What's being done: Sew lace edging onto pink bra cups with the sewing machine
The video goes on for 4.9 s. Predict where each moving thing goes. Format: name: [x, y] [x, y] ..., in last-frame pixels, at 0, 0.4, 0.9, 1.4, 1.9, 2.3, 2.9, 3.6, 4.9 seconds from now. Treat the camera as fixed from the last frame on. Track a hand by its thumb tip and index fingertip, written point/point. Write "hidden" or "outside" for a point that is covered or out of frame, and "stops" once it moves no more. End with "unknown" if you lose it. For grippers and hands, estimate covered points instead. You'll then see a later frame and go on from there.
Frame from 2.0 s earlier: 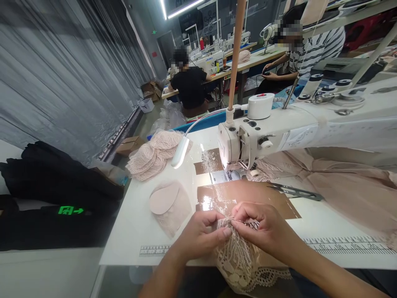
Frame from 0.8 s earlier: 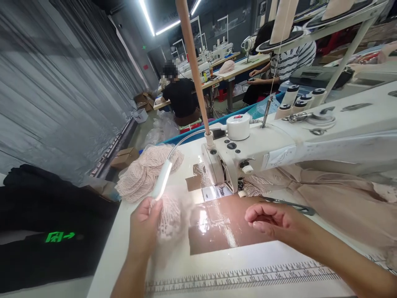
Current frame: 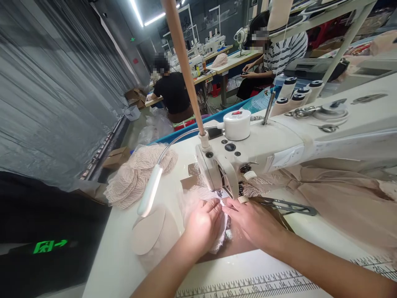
pink bra cup with lace: [210, 217] [208, 211] [205, 207] [218, 247] [222, 250] [221, 249] [232, 252] [210, 230] [203, 222]
left hand: [223, 213]/[227, 211] [218, 204]/[223, 205] [212, 202]/[218, 197] [212, 244]/[230, 235] [215, 221]/[205, 219] [193, 207]/[195, 206] [222, 225]/[221, 204] [206, 217]/[219, 204] [222, 236]/[231, 227]
right hand: [239, 214]/[226, 212] [242, 210]/[222, 202] [241, 211]/[222, 203] [235, 216]/[224, 219] [238, 217]/[226, 221] [237, 216]/[228, 222] [244, 210]/[225, 205] [240, 207]/[225, 204] [252, 238]/[235, 236]

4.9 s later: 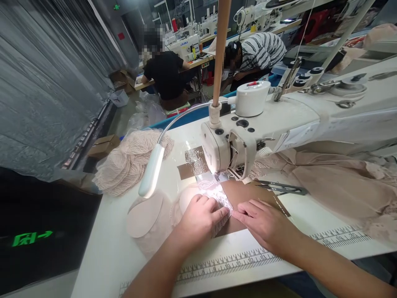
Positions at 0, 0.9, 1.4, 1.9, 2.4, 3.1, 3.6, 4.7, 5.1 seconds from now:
pink bra cup with lace: [202, 205] [199, 204] [201, 206] [197, 192] [195, 184] [191, 178] [191, 180] [211, 213] [211, 214]
left hand: [221, 217]/[229, 209] [220, 214]/[229, 200] [209, 209]/[221, 192] [205, 189]/[216, 179] [212, 193]/[220, 189] [209, 185]/[218, 183] [211, 185]/[219, 182] [212, 196]/[213, 195] [217, 197]/[221, 189]
right hand: [249, 217]/[233, 217] [252, 215]/[231, 211] [252, 215]/[233, 211] [241, 195]/[228, 195] [238, 190]/[223, 188] [236, 185]/[220, 183] [233, 185]/[220, 185] [235, 184]/[226, 187] [236, 192]/[223, 192]

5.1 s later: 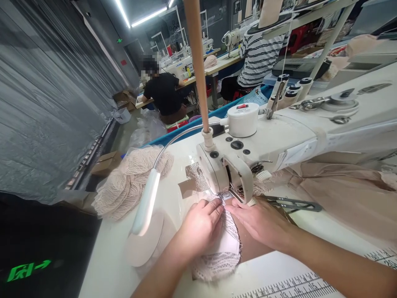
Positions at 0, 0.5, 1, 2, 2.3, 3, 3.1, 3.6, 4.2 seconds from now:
pink bra cup with lace: [217, 240] [212, 228] [209, 220] [202, 207] stops
left hand: [222, 219]/[226, 209] [215, 220]/[224, 207] [215, 213]/[224, 205] [224, 222]/[224, 209] [221, 220]/[227, 211] [222, 219]/[223, 211] [222, 219]/[222, 213] [225, 216]/[228, 211] [222, 226]/[224, 222]
right hand: [242, 211]/[228, 212] [241, 208]/[224, 205] [241, 207]/[221, 200] [239, 203]/[226, 200] [241, 210]/[226, 211] [242, 215]/[224, 213] [243, 216]/[225, 214] [245, 215]/[228, 213] [238, 208]/[227, 204]

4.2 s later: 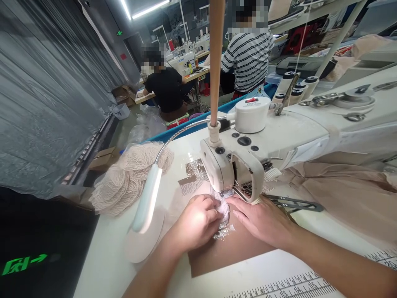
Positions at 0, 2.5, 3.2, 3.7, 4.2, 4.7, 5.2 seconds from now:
pink bra cup with lace: [202, 207] [226, 200] [226, 201] [208, 206] [198, 205] [200, 203] [198, 201]
right hand: [239, 206]/[228, 202] [229, 216]/[226, 213] [228, 216]/[225, 212] [240, 210]/[239, 216] [239, 210]/[226, 211] [242, 212]/[228, 212] [240, 205]/[227, 205]

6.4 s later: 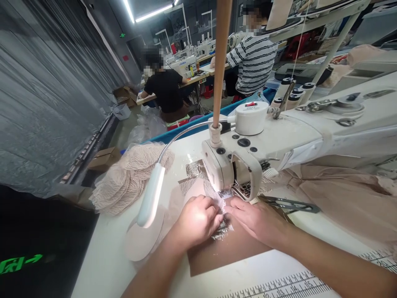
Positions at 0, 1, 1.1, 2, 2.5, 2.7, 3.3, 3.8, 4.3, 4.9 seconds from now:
pink bra cup with lace: [198, 200] [192, 188] [190, 187] [175, 193] stops
pink bra cup with lace: [145, 235] [145, 235] [145, 235] [136, 245] [229, 250] [225, 239] [226, 235] [237, 241] [236, 246] [232, 241]
left hand: [223, 217]/[221, 212] [211, 203]/[214, 194] [206, 199]/[209, 192] [136, 238]/[134, 234] [219, 237]/[224, 217] [212, 216]/[214, 205] [207, 203]/[205, 198] [210, 202]/[215, 202] [225, 227]/[223, 209] [223, 224]/[223, 204]
right hand: [238, 209]/[228, 212] [241, 207]/[223, 204] [241, 207]/[223, 205] [237, 207]/[223, 205] [240, 226]/[247, 235] [238, 232]/[252, 240] [238, 229]/[256, 239] [237, 213]/[232, 218] [235, 210]/[226, 206] [234, 209]/[226, 201]

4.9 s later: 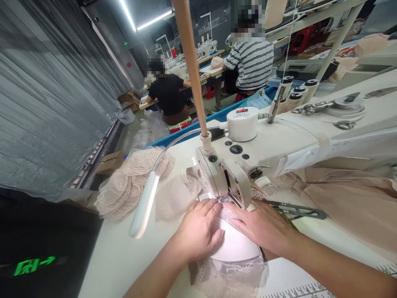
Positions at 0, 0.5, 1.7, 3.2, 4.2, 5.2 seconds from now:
pink bra cup with lace: [232, 248] [232, 247] [213, 241] [207, 237] [208, 234] [205, 222]
left hand: [223, 231]/[223, 210] [222, 230]/[220, 216] [222, 226]/[225, 220] [224, 229]/[229, 218] [219, 224]/[227, 215] [216, 216]/[223, 206]
right hand: [235, 214]/[227, 207] [233, 213]/[228, 208] [239, 216]/[229, 221] [239, 213]/[230, 216] [241, 216]/[228, 217] [238, 211]/[227, 210]

